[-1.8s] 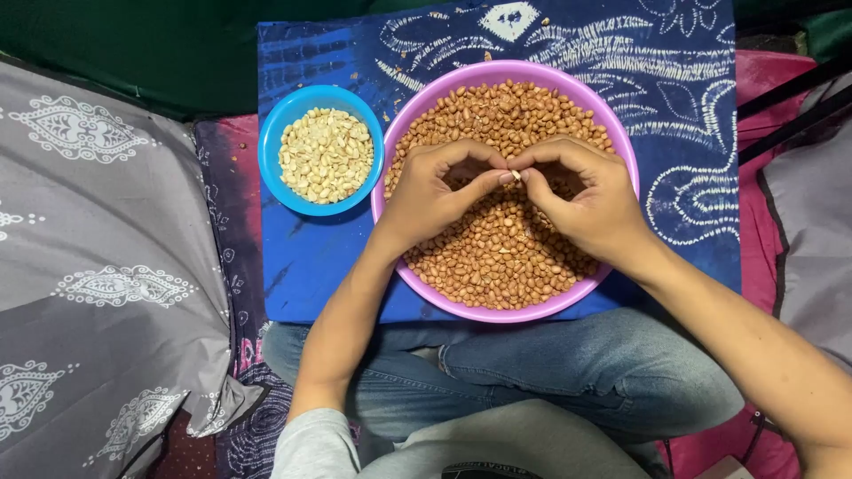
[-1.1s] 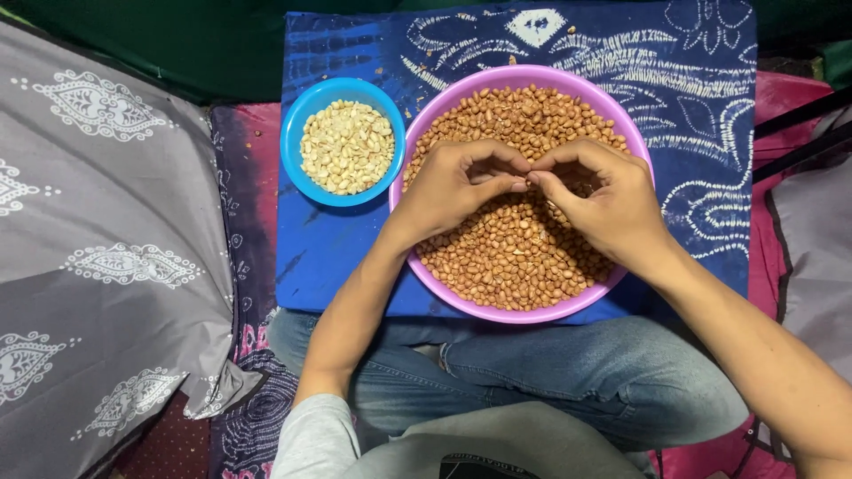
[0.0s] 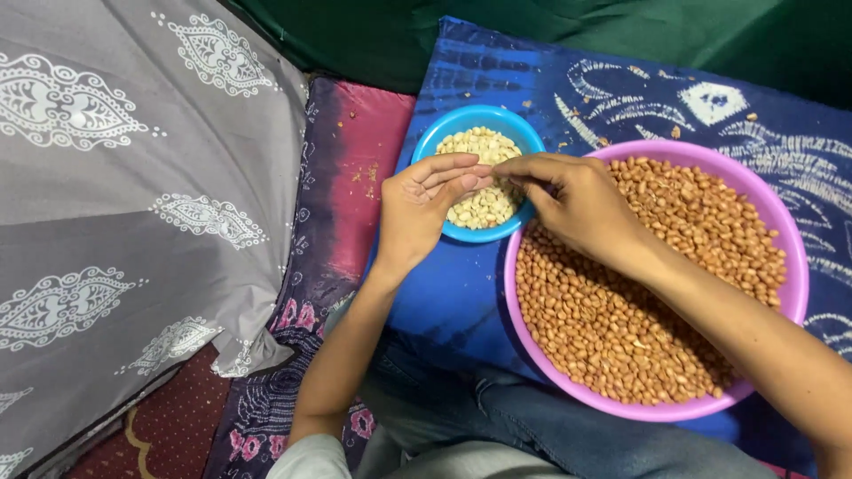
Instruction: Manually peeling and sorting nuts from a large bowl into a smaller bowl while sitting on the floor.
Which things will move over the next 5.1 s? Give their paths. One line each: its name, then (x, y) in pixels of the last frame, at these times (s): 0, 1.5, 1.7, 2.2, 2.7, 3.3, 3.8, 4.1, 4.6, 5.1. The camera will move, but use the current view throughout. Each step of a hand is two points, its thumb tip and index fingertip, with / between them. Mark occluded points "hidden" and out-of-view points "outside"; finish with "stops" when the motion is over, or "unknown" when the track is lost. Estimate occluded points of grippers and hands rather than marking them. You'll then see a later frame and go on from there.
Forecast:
peanut: hidden (746, 294) (756, 284) (742, 280) (730, 279) (724, 273) (726, 271) (719, 269) (722, 265) (727, 269)
left hand: (478, 179)/(476, 156) (720, 283)/(759, 243) (735, 262)/(788, 213) (713, 262)/(745, 192) (700, 267)/(722, 202) (697, 266)/(721, 205) (699, 265)/(721, 200) (697, 259)/(721, 203) (696, 259)/(710, 184) (705, 267)/(727, 204)
right hand: (526, 186)/(499, 172) (751, 288)/(811, 256) (768, 280)/(828, 240) (747, 279)/(806, 235) (740, 290)/(785, 238) (727, 277)/(799, 240) (731, 275)/(806, 241) (722, 279)/(768, 243) (729, 267)/(814, 242) (740, 270)/(830, 228)

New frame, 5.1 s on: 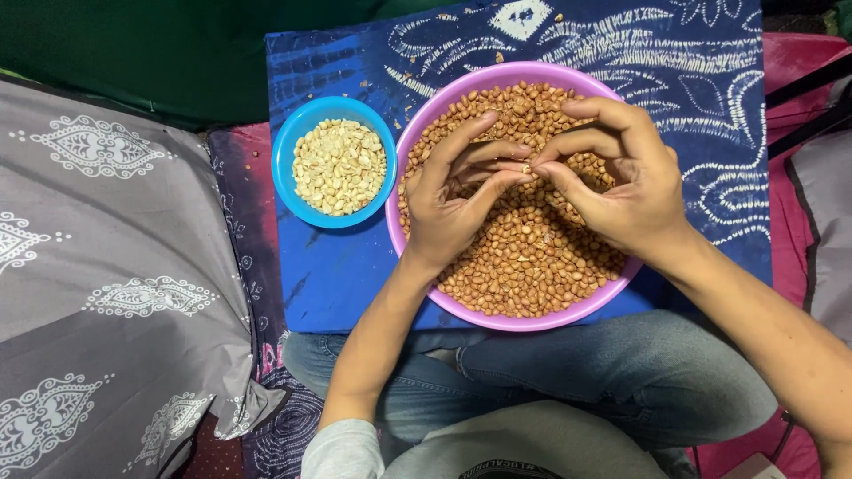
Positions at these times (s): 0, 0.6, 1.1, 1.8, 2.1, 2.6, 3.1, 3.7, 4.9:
left hand: (518, 175)/(488, 115) (522, 172)/(485, 110) (522, 172)/(496, 128) (519, 169)/(507, 146) (523, 173)/(508, 145) (512, 173)/(486, 132) (517, 173)/(492, 125) (519, 176)/(488, 122) (518, 186)/(476, 111)
right hand: (547, 165)/(576, 101) (536, 174)/(545, 170) (545, 160)/(556, 175) (547, 153)/(565, 164) (543, 151)/(569, 159) (542, 187)/(557, 156) (541, 178)/(543, 148) (546, 175)/(550, 142) (546, 180)/(549, 146)

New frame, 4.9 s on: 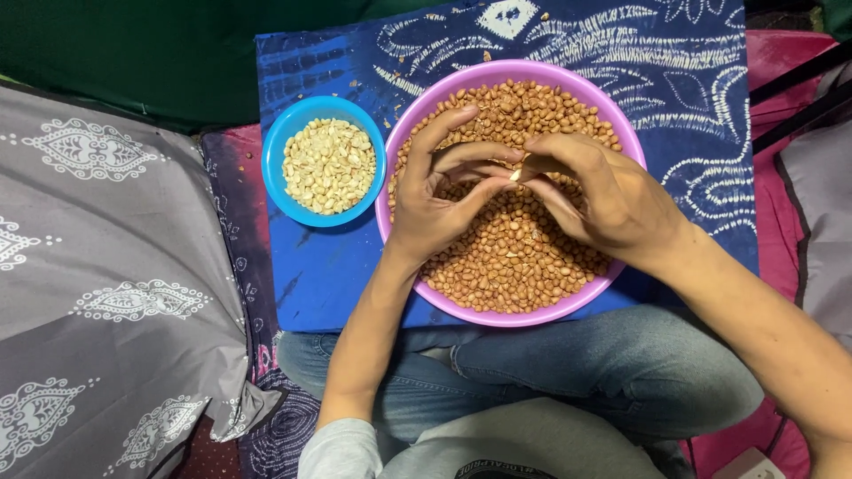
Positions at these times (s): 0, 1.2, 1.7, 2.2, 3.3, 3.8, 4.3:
left hand: (511, 184)/(468, 110) (514, 178)/(467, 108) (508, 175)/(458, 105) (512, 175)/(466, 108) (507, 179)/(448, 99) stops
right hand: (539, 178)/(541, 143) (519, 178)/(534, 168) (531, 165)/(553, 162) (533, 170)/(548, 138) (526, 180)/(544, 146) (528, 181)/(543, 147) (544, 163)/(569, 120)

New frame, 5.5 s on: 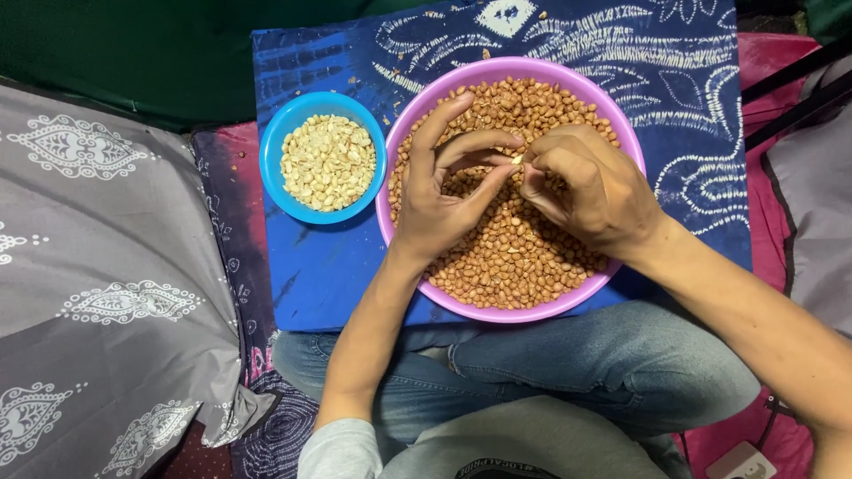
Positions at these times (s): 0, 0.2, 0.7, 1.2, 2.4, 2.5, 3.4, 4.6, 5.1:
left hand: (510, 169)/(464, 100) (509, 167)/(460, 101) (501, 163)/(465, 92) (504, 172)/(482, 106) (503, 166)/(488, 115) (500, 161)/(487, 114) (505, 164)/(493, 127) (494, 160)/(469, 160) (500, 159)/(473, 145)
right hand: (518, 171)/(545, 157) (520, 170)/(549, 157) (531, 160)/(556, 117) (533, 162)/(551, 131) (543, 164)/(547, 134) (547, 163)/(548, 131) (525, 155)/(528, 151) (526, 154)/(535, 146) (525, 154)/(541, 148)

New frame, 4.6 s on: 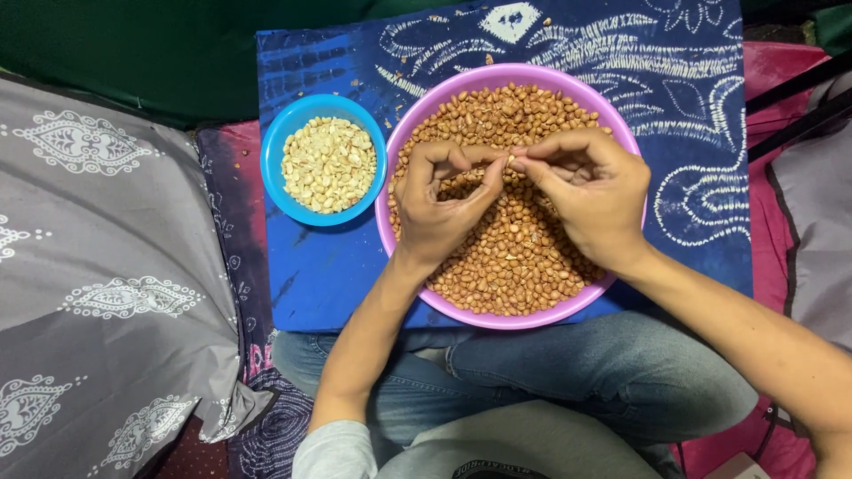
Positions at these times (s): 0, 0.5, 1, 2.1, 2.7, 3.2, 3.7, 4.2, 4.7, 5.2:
right hand: (526, 159)/(535, 151) (525, 159)/(541, 152) (528, 161)/(543, 150) (520, 155)/(544, 136) (527, 152)/(550, 137) (531, 151)/(548, 134) (529, 156)/(548, 133) (530, 162)/(542, 151) (532, 159)/(555, 116) (530, 160)/(553, 120)

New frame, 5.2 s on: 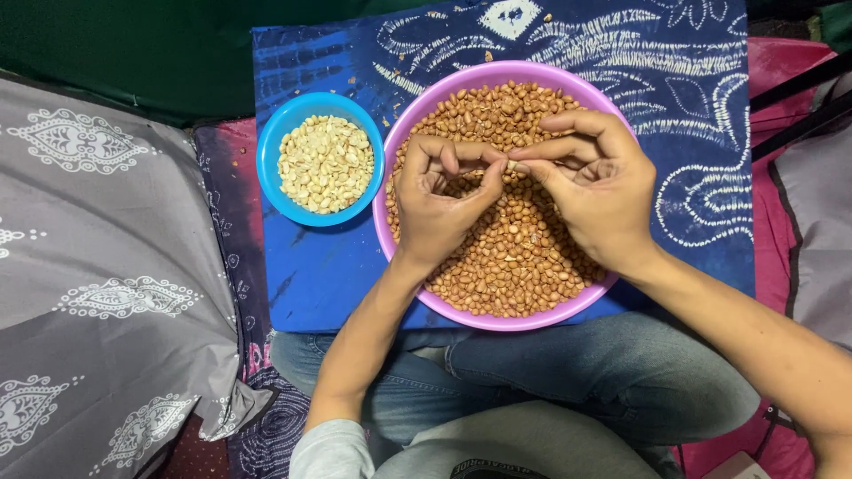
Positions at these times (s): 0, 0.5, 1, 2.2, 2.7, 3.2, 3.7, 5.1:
peanut: (511, 164) (511, 162) (513, 164) (526, 177) (501, 180) (510, 171) (512, 172) hidden
left hand: (501, 164)/(456, 171) (501, 164)/(454, 168) (504, 169)/(458, 168) (469, 143)/(488, 137) (481, 179)/(481, 172) (467, 167)/(480, 175) (487, 167)/(495, 157) (263, 162)/(268, 134)
right hand: (527, 158)/(550, 118) (526, 156)/(549, 120) (529, 159)/(552, 120) (538, 149)/(541, 125) (515, 191)/(498, 166) (517, 183)/(505, 156) (514, 177)/(503, 156) (346, 157)/(329, 142)

